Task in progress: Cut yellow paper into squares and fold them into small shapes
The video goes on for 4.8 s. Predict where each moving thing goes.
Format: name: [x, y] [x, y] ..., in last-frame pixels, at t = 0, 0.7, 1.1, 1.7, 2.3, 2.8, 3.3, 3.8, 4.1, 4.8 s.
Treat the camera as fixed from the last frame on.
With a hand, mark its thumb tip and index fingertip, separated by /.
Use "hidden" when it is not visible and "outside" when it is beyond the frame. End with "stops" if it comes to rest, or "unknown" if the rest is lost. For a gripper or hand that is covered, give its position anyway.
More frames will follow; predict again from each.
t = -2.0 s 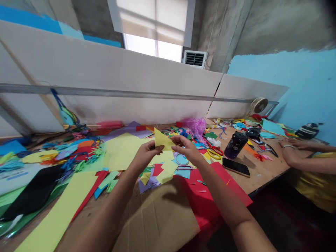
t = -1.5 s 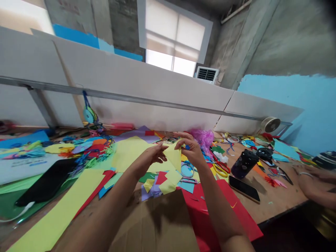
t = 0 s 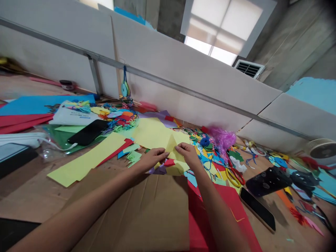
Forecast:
folded yellow paper piece: [172, 147] [165, 145] [169, 151] [169, 150] [166, 144] [167, 145] [169, 147] [170, 144] [171, 144] [167, 146]
left hand: [172, 153]/[165, 160] [165, 152]/[160, 158] [168, 155]/[161, 163] [166, 153]/[159, 161] [165, 150]/[163, 157] [166, 153]/[162, 160] stops
right hand: [174, 146]/[177, 152] [174, 148]/[173, 142] [171, 150]/[173, 152] [181, 142]/[179, 141] [169, 152]/[171, 152] [169, 151]/[173, 152] [169, 151]/[172, 151] [171, 149]/[175, 150] [171, 149]/[175, 149] [167, 152]/[170, 152]

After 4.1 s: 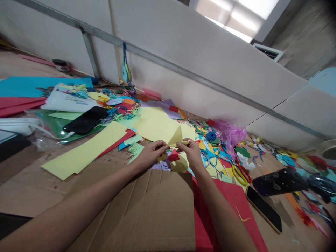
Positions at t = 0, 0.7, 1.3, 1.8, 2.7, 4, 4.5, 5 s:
folded yellow paper piece: [176, 138] [172, 139] [175, 141] [174, 143] [177, 146] [175, 149] [174, 150] [176, 147]
right hand: [177, 143]/[181, 144] [172, 147]/[176, 146] [171, 149]/[172, 148] [179, 146]/[180, 142] [177, 149]/[179, 145] [176, 150]/[177, 148] [175, 151]/[175, 147] [174, 151]/[173, 144]

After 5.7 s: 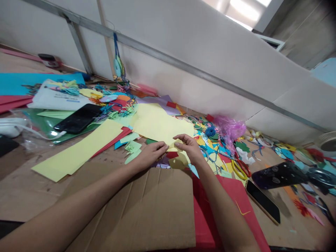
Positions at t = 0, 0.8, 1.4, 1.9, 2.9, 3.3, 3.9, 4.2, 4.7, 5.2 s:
folded yellow paper piece: [174, 146] [174, 141] [176, 142] [178, 140] [177, 140] [178, 142] [177, 143] [176, 140] [176, 140] [178, 142]
right hand: [175, 144]/[175, 139] [173, 141]/[178, 141] [174, 142]/[175, 143] [177, 139]/[178, 140] [175, 140]/[177, 142] [168, 145]/[171, 145] [182, 135]/[184, 136] [182, 135]/[182, 135] [180, 136]/[181, 137] [184, 134]/[185, 137]

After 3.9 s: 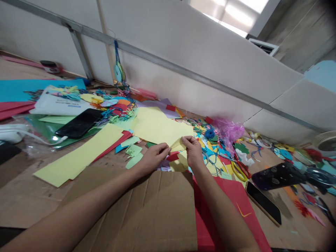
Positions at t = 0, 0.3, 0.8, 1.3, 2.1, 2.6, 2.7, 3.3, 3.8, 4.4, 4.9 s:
right hand: [182, 138]/[184, 139] [182, 138]/[182, 137] [180, 139]/[181, 139] [184, 137]/[185, 139] [181, 138]/[181, 140] [177, 142]/[179, 143] [177, 142]/[178, 143] [176, 143]/[177, 143] [177, 142]/[178, 142] [176, 142]/[177, 143] [170, 146]/[172, 146]

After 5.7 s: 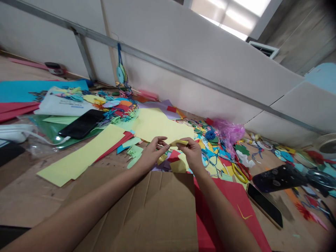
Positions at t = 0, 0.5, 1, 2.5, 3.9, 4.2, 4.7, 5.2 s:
folded yellow paper piece: [176, 143] [166, 150] [165, 150] [165, 146] [168, 146] [168, 146] [170, 145] [172, 148]
left hand: [170, 145]/[167, 140] [168, 142]/[164, 147] [171, 149]/[167, 149] [171, 149]/[169, 147] [168, 153]/[168, 146] [171, 155]/[170, 150] [172, 157]/[170, 152] [170, 157]/[172, 139]
right hand: [177, 144]/[177, 144] [174, 152]/[165, 145] [170, 151]/[167, 149] [170, 149]/[173, 152] [173, 154]/[169, 152] [170, 151]/[172, 153] [171, 151]/[174, 151] [170, 150]/[176, 153]

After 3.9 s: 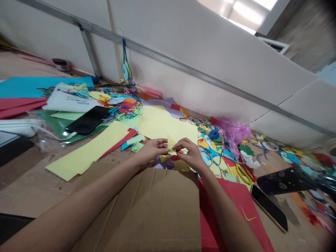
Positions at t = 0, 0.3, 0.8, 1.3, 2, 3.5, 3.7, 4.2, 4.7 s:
folded yellow paper piece: [172, 144] [172, 144] [173, 144] [176, 146] [178, 147] [174, 148] [173, 148] [172, 149] [171, 150]
left hand: [172, 151]/[172, 144] [175, 154]/[174, 148] [176, 155]/[174, 150] [174, 155]/[176, 137] [175, 148]/[171, 151] [174, 146]/[171, 150] stops
right hand: [177, 153]/[173, 150] [174, 149]/[176, 151] [175, 149]/[177, 150] [174, 149]/[179, 152] [175, 148]/[178, 148] [172, 151]/[176, 153] stops

